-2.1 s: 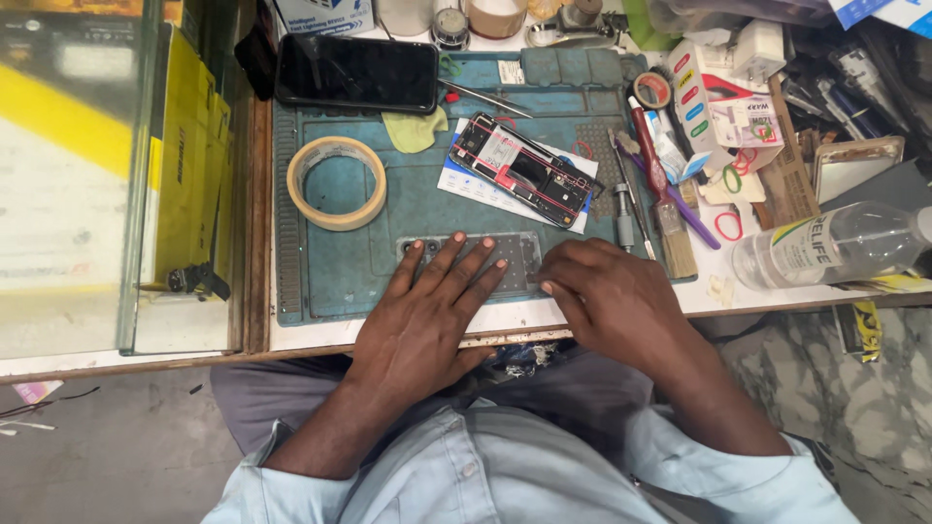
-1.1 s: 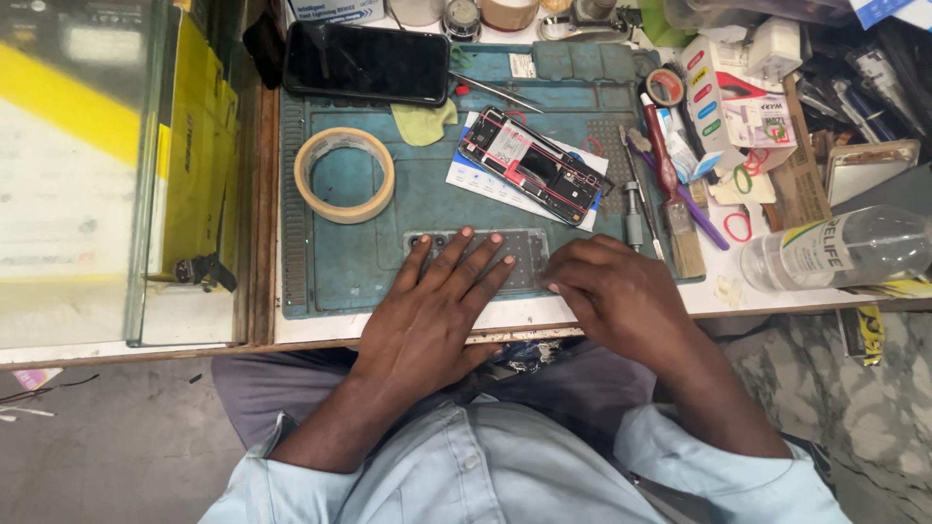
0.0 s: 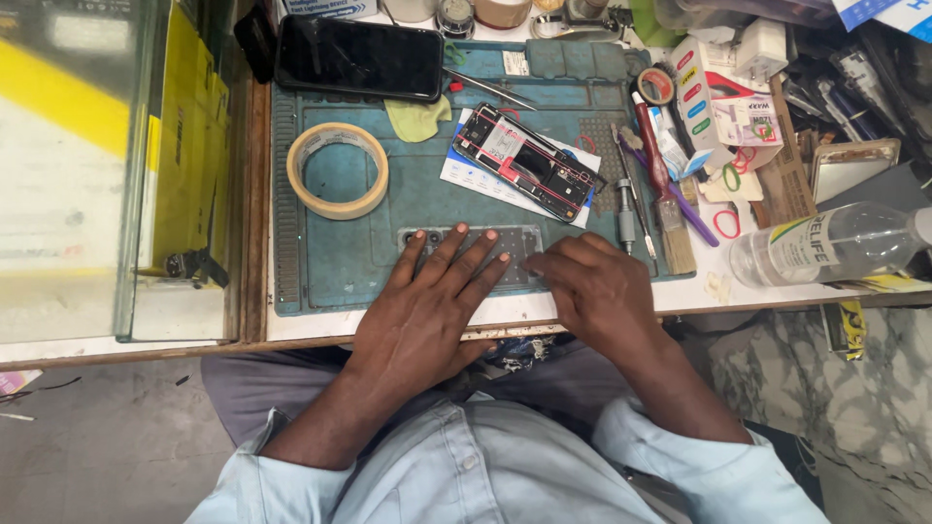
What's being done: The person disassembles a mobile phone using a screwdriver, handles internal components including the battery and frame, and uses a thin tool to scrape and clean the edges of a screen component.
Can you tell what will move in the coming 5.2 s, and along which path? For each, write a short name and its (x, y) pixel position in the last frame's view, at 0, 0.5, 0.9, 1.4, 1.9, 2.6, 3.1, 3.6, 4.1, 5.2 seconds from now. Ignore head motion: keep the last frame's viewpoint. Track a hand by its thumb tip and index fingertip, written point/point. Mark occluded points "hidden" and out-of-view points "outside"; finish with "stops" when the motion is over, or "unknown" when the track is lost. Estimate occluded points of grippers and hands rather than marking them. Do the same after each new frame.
thin metal scraping tool: (633, 192) (633, 192) (633, 192) (633, 192) (633, 192) (635, 192) (691, 207) (678, 203) (526, 241) (519, 224)
left hand: (490, 350)/(501, 255) (488, 358)/(500, 262) (485, 362)/(497, 266) (484, 355)/(495, 260) (493, 354)/(502, 254) (476, 367)/(455, 355) (496, 419)/(466, 405) (496, 356)/(464, 275) (491, 356)/(464, 259) (485, 330)/(459, 241)
right hand: (554, 279)/(533, 266) (532, 277)/(540, 268) (534, 279)/(535, 272) (537, 281)/(539, 267) (641, 252)/(648, 245) (653, 224)/(657, 216) (697, 226)/(704, 222) (639, 222)/(642, 206) (477, 229)/(463, 201) (455, 228)/(447, 218)

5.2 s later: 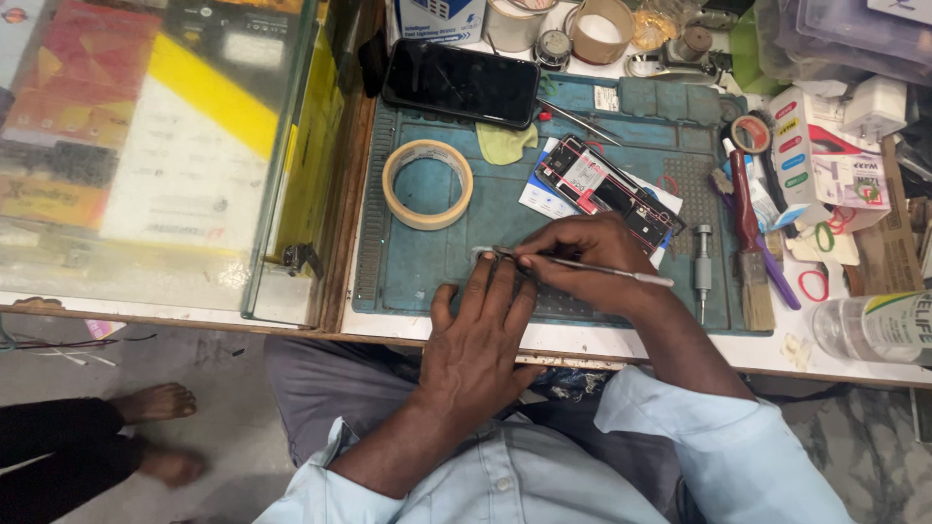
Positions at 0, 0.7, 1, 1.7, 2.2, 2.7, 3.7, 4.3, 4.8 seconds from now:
thin metal scraping tool: (585, 266) (606, 273) (585, 268) (590, 282) (611, 287) (600, 287) (588, 311) (669, 334) (738, 354)
left hand: (539, 367)/(527, 278) (534, 376)/(521, 289) (535, 379)/(520, 286) (535, 391)/(523, 299) (534, 390)/(522, 297) (535, 383)/(523, 288) (541, 383)/(522, 296) (547, 372)/(529, 288) (556, 387)/(551, 283)
right hand: (525, 265)/(518, 255) (549, 276)/(543, 264) (533, 273)/(528, 264) (541, 280)/(537, 270) (549, 283)/(550, 273) (541, 281)/(545, 272) (527, 291)/(517, 267) (785, 292)/(784, 289) (666, 301)/(668, 280)

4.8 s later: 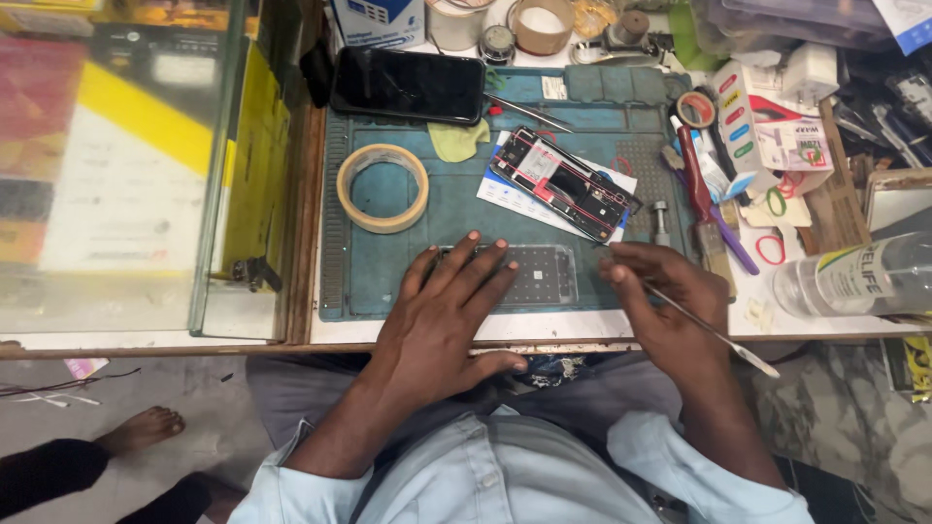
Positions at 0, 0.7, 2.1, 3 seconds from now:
thin metal scraping tool: (690, 316) (631, 287) (649, 263) (658, 273)
left hand: (523, 367)/(508, 267) (531, 352)/(544, 257) (528, 337)/(549, 243) (535, 354)/(548, 259)
right hand: (620, 273)/(621, 253) (583, 257)/(581, 242) (591, 241)/(591, 231) (599, 251)/(599, 246)

